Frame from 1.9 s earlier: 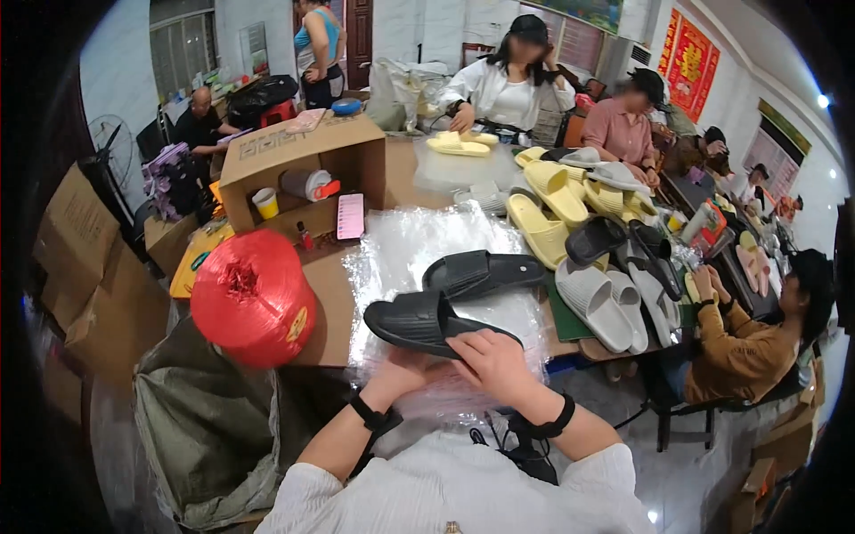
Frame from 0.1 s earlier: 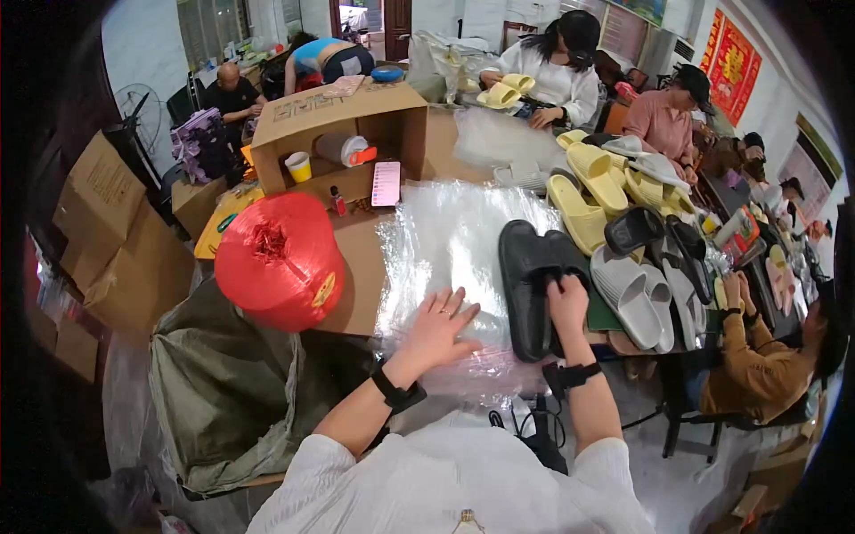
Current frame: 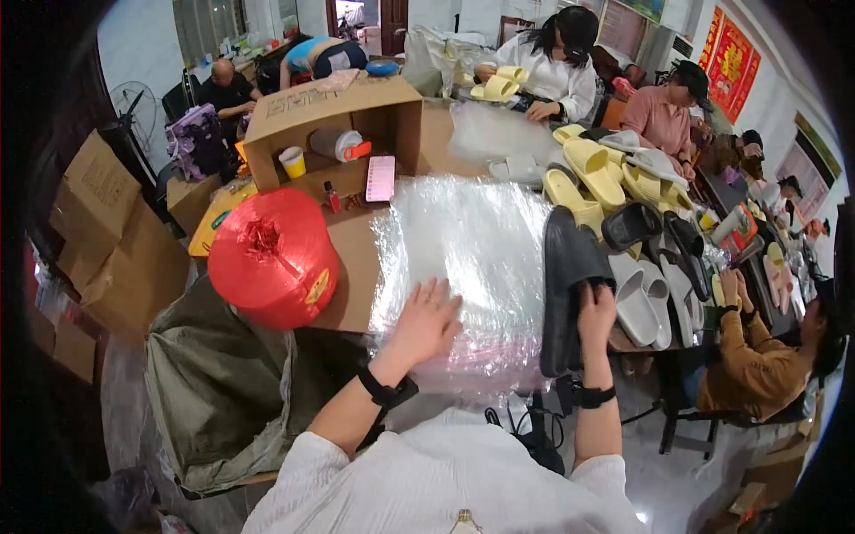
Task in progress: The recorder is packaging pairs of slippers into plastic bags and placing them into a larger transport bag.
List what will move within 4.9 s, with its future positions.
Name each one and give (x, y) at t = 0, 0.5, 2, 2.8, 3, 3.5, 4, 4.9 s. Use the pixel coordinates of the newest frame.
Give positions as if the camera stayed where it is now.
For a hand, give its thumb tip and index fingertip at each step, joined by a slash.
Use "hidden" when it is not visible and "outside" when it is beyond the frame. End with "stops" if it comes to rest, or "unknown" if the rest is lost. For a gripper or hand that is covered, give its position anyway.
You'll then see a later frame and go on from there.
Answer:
pair of black slippers: (572, 287) (622, 360) (495, 262) (484, 280) (489, 275) (504, 267) (511, 271) (232, 364)
clear plastic bag: (461, 274) (476, 276) (478, 279) (478, 284) (481, 280) (495, 279) (509, 287) (224, 360)
left hand: (459, 329)/(461, 296) (479, 327)/(483, 310) (507, 365)/(535, 346) (443, 294)/(418, 288) (461, 307)/(421, 289) (475, 307)/(478, 297) (483, 335)/(493, 312) (241, 378)/(217, 377)
right hand: (584, 282)/(589, 289) (632, 370)/(637, 351) (497, 271)/(511, 268) (569, 307)/(568, 294) (508, 336)/(523, 304) (527, 329)/(539, 306) (523, 337)/(533, 330) (526, 345)/(538, 316)

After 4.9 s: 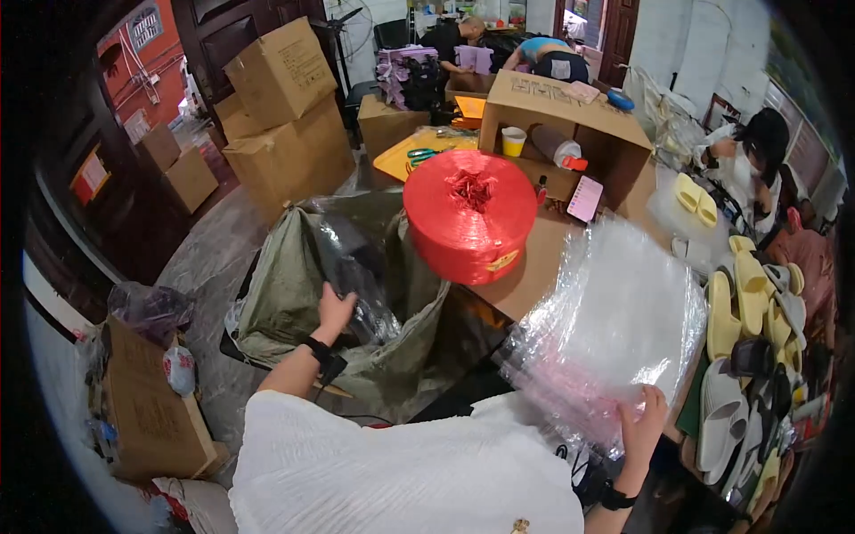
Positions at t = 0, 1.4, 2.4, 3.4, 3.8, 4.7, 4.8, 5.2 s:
pair of light grey slippers: (723, 418) (717, 412) (685, 419) (694, 414) (696, 453) (636, 385) (638, 363) (630, 344)
clear plastic bag: (608, 334) (608, 334) (608, 334) (608, 334) (614, 326) (624, 327) (623, 328) (614, 336)
left hand: (356, 294)/(332, 281) (581, 367)/(598, 335) (586, 368)/(600, 335) (583, 399)/(612, 359) (609, 367)/(621, 353) (637, 394)/(659, 384) (636, 399)/(659, 391) (594, 375)/(613, 373)
right hand: (623, 408)/(647, 389) (719, 410)/(727, 423) (695, 421)/(701, 413) (699, 420)/(696, 423) (696, 463)/(701, 451) (639, 396)/(643, 401) (635, 377)/(639, 379) (632, 362)/(649, 345)

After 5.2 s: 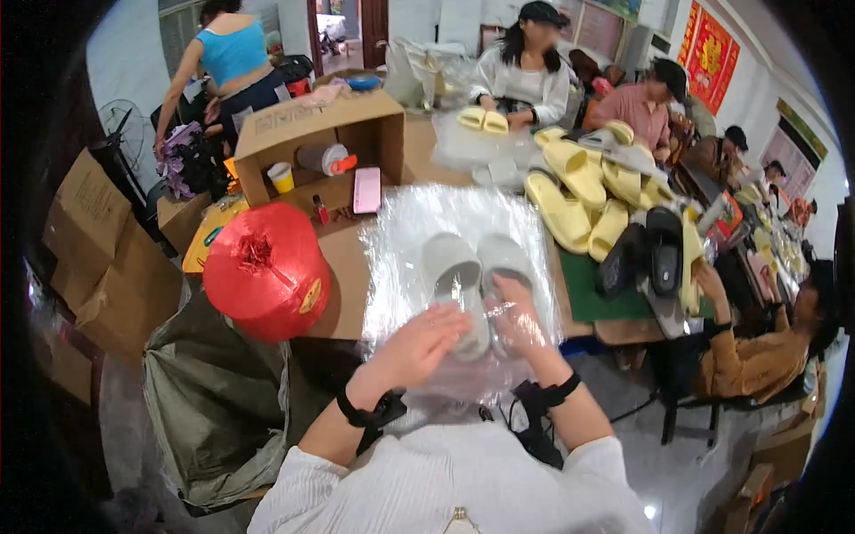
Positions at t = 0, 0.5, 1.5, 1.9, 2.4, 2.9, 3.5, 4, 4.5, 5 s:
pair of light grey slippers: (476, 290) (478, 295) (478, 295) (480, 294) (485, 285) (467, 285) (177, 331) hidden hidden hidden
clear plastic bag: (461, 291) (465, 292) (465, 292) (468, 286) (480, 290) (469, 281) (175, 331) hidden hidden hidden
left hand: (450, 341)/(468, 328) (443, 337)/(456, 322) (435, 319)/(406, 300) (435, 309)/(415, 299) (456, 306)/(456, 302) (473, 363)/(472, 329) (187, 336)/(191, 334) (252, 385)/(251, 372) (264, 385)/(249, 397) (373, 368)/(364, 354)
right hand: (489, 303)/(495, 279) (612, 384)/(613, 371) (534, 354)/(553, 331) (522, 323)/(536, 315) (529, 323)/(537, 299) (496, 349)/(509, 307) (606, 387)/(611, 380) (589, 486)/(591, 477) (552, 532)/(544, 533) (592, 381)/(597, 365)

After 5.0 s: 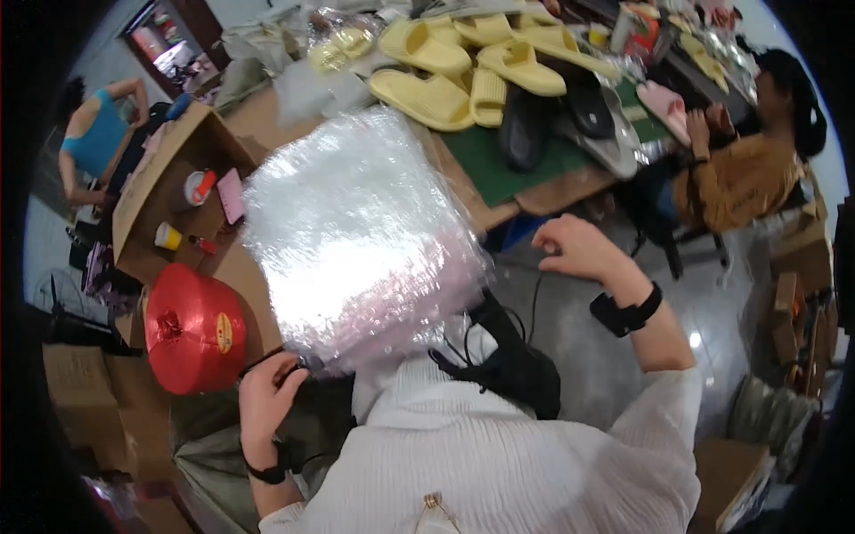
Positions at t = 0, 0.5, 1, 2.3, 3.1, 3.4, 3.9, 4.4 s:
pair of yellow slippers: (534, 64) (534, 64) (462, 8) (330, 247) (375, 212) (380, 202) (505, 184) (534, 244)
left hand: (303, 373)/(291, 362) (365, 302)/(343, 266) unknown
right hand: (546, 267)/(543, 246) (543, 97)/(572, 76) (502, 57)/(498, 30) (334, 253)/(327, 223) (375, 209)/(389, 194) (380, 195)/(393, 191) (515, 187)/(515, 180) (536, 246)/(531, 227)

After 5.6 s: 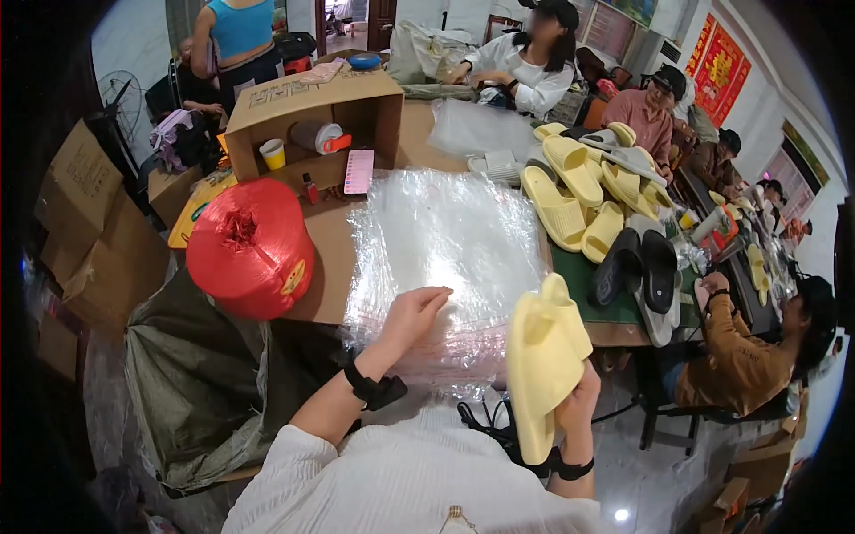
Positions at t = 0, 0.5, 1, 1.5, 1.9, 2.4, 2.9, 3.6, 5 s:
pair of yellow slippers: (545, 360) (499, 338) (472, 253) (469, 265) (469, 265) (465, 270) (507, 278) (187, 223) hidden
clear plastic bag: (445, 274) (442, 270) (450, 268) (457, 278) (459, 279) (455, 280) (498, 301) (216, 229) hidden
left hand: (443, 299)/(447, 293) (467, 322)/(477, 304) (478, 350)/(502, 333) (400, 288)/(391, 266) (440, 299)/(401, 279) (439, 308)/(433, 308) (455, 322)/(464, 310) (255, 285)/(260, 268) (447, 323)/(442, 289)
right hand: (555, 366)/(559, 346) (498, 338)/(509, 336) (481, 256)/(485, 259) (505, 359)/(502, 359) (513, 312)/(536, 296) (503, 330)/(509, 320) (526, 319)/(527, 315) (547, 312)/(547, 301) (591, 272)/(624, 277)

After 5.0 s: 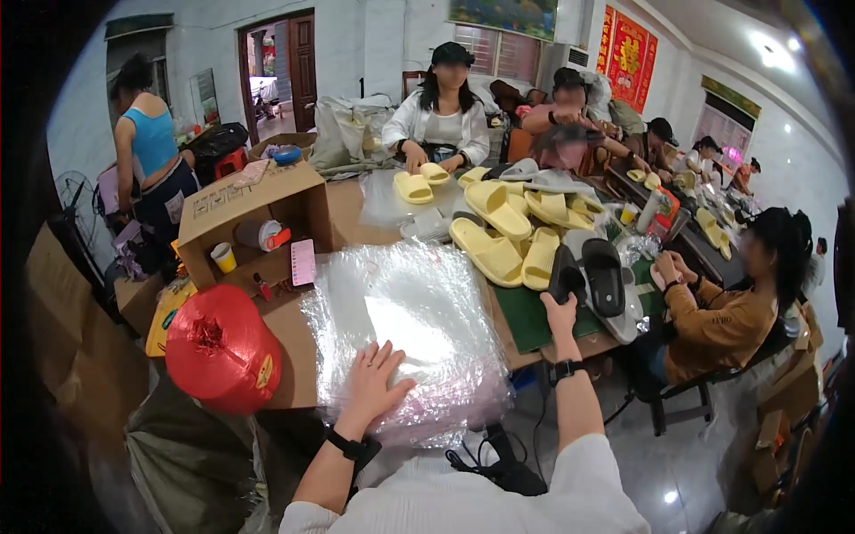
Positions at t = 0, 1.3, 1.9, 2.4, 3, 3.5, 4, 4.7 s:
black slipper with lettered insole: (565, 275) (361, 360) (364, 359) (349, 361) (351, 360) (352, 359) (348, 364) (429, 349)
black slipper with white sticker: (603, 276) (603, 276) (425, 343) (413, 358) (413, 358) (413, 358) (386, 330) (468, 320)
black ribbed slipper: hidden (447, 285) (447, 285) (449, 292) (549, 261) (525, 279) stops
left hand: (412, 383)/(400, 353) (381, 367)/(383, 346) (408, 388)/(401, 367) (379, 374)/(375, 356) (397, 380)/(387, 348) (405, 384)/(395, 352) (414, 387)/(413, 363) (420, 394)/(403, 355)
right hand: (539, 298)/(573, 291) (393, 384)/(395, 357) (446, 358)/(459, 338) (456, 306)/(469, 289) (541, 287)/(533, 288) (409, 352)/(423, 342) (357, 340)/(378, 323) (447, 329)/(460, 328)

